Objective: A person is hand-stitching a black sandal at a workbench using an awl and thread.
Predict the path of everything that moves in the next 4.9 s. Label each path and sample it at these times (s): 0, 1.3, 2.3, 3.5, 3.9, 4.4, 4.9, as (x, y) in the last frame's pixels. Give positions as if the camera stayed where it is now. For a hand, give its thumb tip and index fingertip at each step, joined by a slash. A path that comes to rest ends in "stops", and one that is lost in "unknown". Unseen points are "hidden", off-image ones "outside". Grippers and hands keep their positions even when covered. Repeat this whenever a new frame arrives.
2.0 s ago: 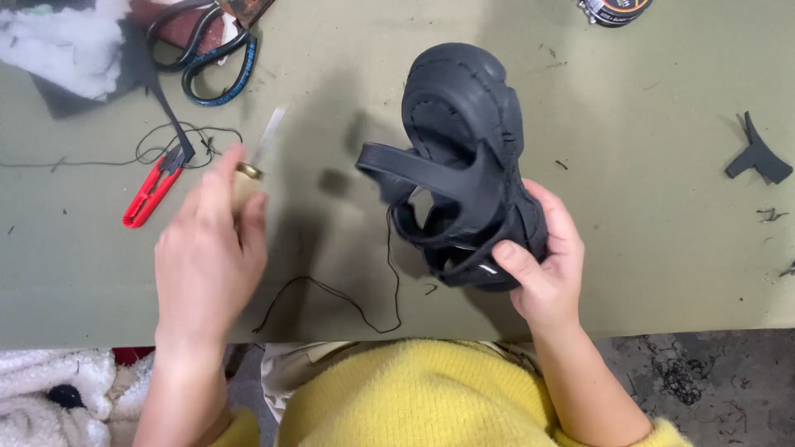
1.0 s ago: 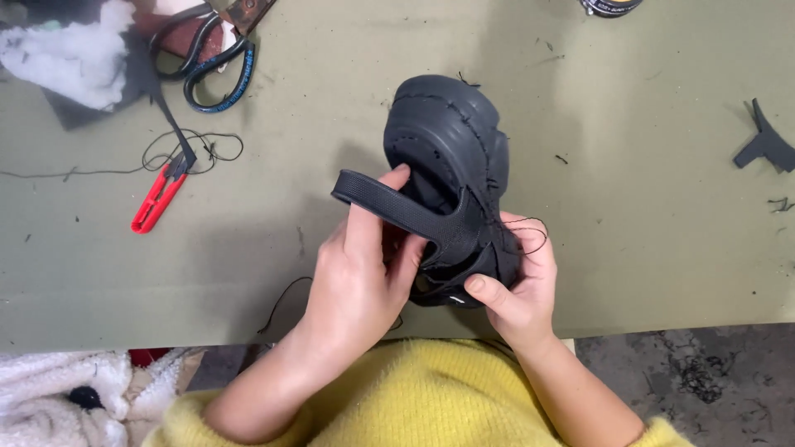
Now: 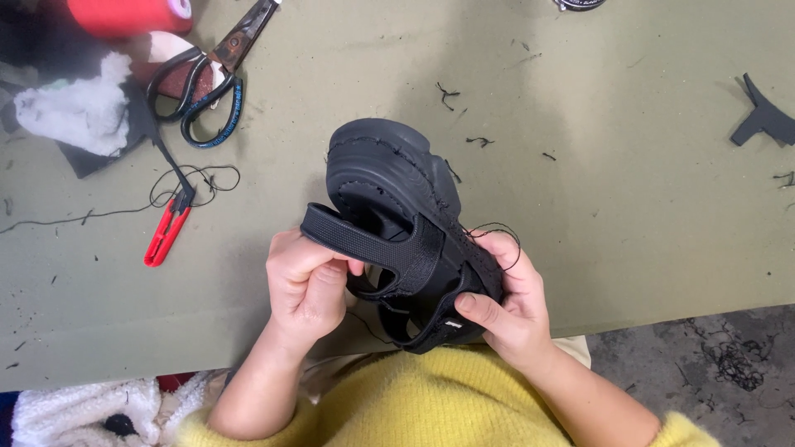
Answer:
black stitching thread: (365, 324) (359, 318) (332, 239) (326, 222) (336, 203) (265, 210) (264, 218)
left hand: (337, 246)/(361, 280) (312, 247)/(342, 270) (332, 245)/(338, 257) (330, 232)/(324, 239) (333, 217)/(323, 226) (148, 230)/(147, 228) (349, 308)/(342, 271)
right hand: (461, 298)/(474, 239) (433, 306)/(455, 253) (438, 269)/(449, 216) (465, 243)/(493, 261) (436, 268)/(456, 285) (441, 266)/(464, 288) (443, 271)/(471, 291)

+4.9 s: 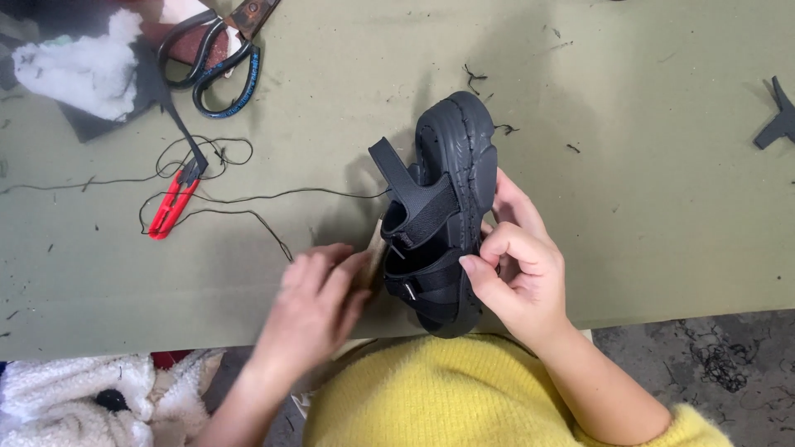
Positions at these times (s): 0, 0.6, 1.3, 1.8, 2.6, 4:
black sandal: (445, 217) (448, 213) (388, 253) (401, 244) (436, 252) (456, 237)
wooden-handled awl: (374, 246) (362, 225) (334, 172) (325, 209) (328, 270) (361, 239)
left hand: (360, 292)/(356, 254) (382, 273)/(384, 249) (364, 184)/(374, 146) (362, 151)/(380, 149) (338, 298)/(324, 237) (377, 261)/(368, 223)
right hand: (468, 256)/(495, 278) (499, 218)/(523, 240) (443, 278)/(467, 297) (456, 269)/(477, 294) (418, 282)/(430, 164) (443, 261)/(449, 161)

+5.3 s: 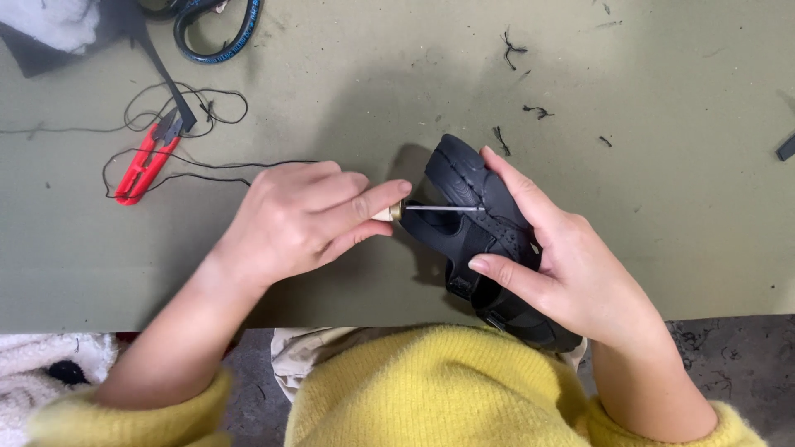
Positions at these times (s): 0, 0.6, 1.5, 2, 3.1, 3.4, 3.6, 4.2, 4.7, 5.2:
black sandal: (491, 238) (494, 236) (470, 254) (475, 245) (464, 235) (465, 235) (463, 235) (461, 235) (464, 228) (464, 227)
wooden-handled awl: (395, 211) (400, 207) (451, 126) (346, 178) (381, 262) (379, 267) (380, 266) (397, 266) (411, 257) (413, 257)
left hand: (392, 221)/(403, 186) (396, 217)/(405, 179) (475, 134)/(429, 126) (336, 202)/(357, 154) (378, 284)/(379, 234) (377, 292)/(376, 243) (381, 288)/(379, 241) (401, 292)/(392, 243) (413, 276)/(408, 236) (418, 274)/(410, 237)
right hand: (473, 260)/(486, 150) (473, 254)/(487, 147) (456, 265)/(462, 167) (459, 260)/(455, 160) (449, 254)/(446, 158) (449, 253)/(446, 156) (448, 253)/(444, 156) (444, 249)/(450, 154) (450, 241)/(461, 146) (448, 238)/(461, 146)

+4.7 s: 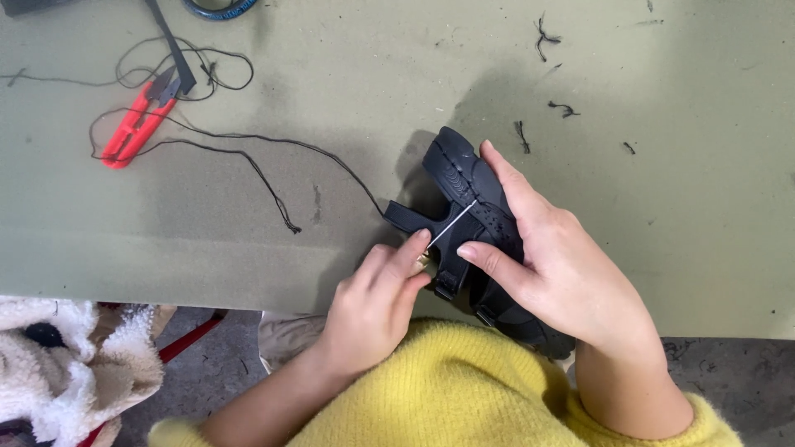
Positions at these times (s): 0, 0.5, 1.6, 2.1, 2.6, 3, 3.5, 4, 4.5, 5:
black sandal: (482, 233) (483, 232) (474, 279) (488, 257) (478, 262) (478, 250) (479, 249) (486, 249) (484, 257) (482, 264)
wooden-handled awl: (421, 257) (424, 257) hidden (417, 142) (394, 206) (373, 265) (370, 258) (374, 244) hidden hidden
right hand: (466, 246)/(487, 144) (465, 243)/(487, 145) (472, 262)/(478, 210) (476, 275)/(473, 167) (469, 282)/(454, 181) (471, 269)/(459, 171) (470, 268)/(459, 171) (473, 268)/(460, 171) (489, 256)/(448, 229) (475, 285)/(468, 185)

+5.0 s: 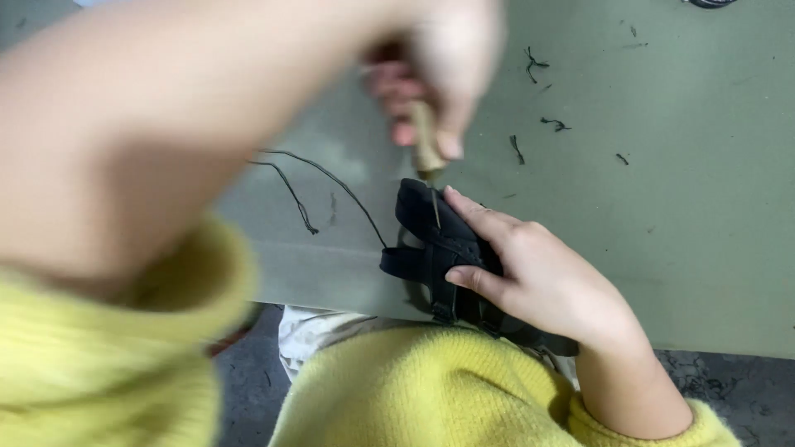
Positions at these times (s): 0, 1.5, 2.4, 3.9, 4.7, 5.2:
black sandal: (460, 258) (469, 249) (464, 256) (482, 233) (486, 236) (483, 279)
wooden-handled awl: hidden (400, 181) (371, 279) (396, 234) (430, 214) (421, 174)
right hand: (452, 276)/(448, 188) (484, 239)/(476, 199) (471, 225)/(474, 227) (499, 223)/(500, 232) (505, 219)/(511, 234) (500, 234)/(497, 234)

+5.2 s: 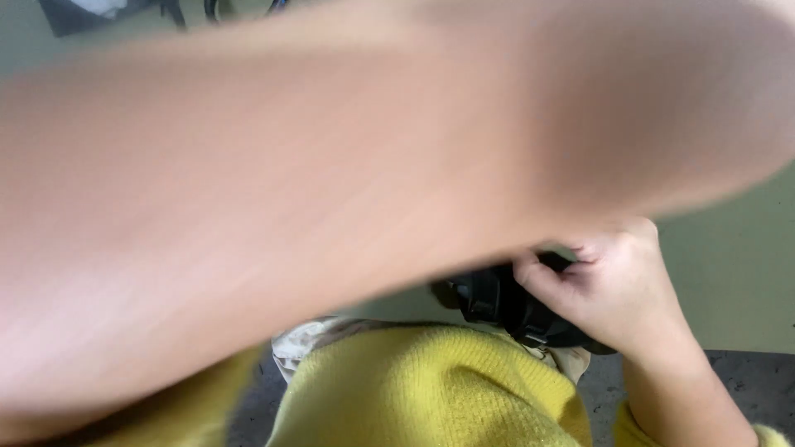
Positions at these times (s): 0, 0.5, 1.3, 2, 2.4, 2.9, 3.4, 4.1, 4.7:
black sandal: (503, 296) (507, 255) (487, 282) (507, 264) (505, 257) (502, 262) (500, 256) (507, 236) (507, 242)
wooden-handled awl: (437, 181) (426, 142) (490, 194) (455, 188) (414, 160) (422, 176) (414, 169) (401, 140) (401, 141)
right hand: (522, 245)/(519, 247) (538, 237)/(548, 252) (497, 259)/(508, 264) (551, 260)/(559, 268) (559, 252)/(567, 269) (558, 262)/(566, 282) (565, 261)/(570, 279) (578, 221)/(599, 251) (575, 246)/(594, 275)

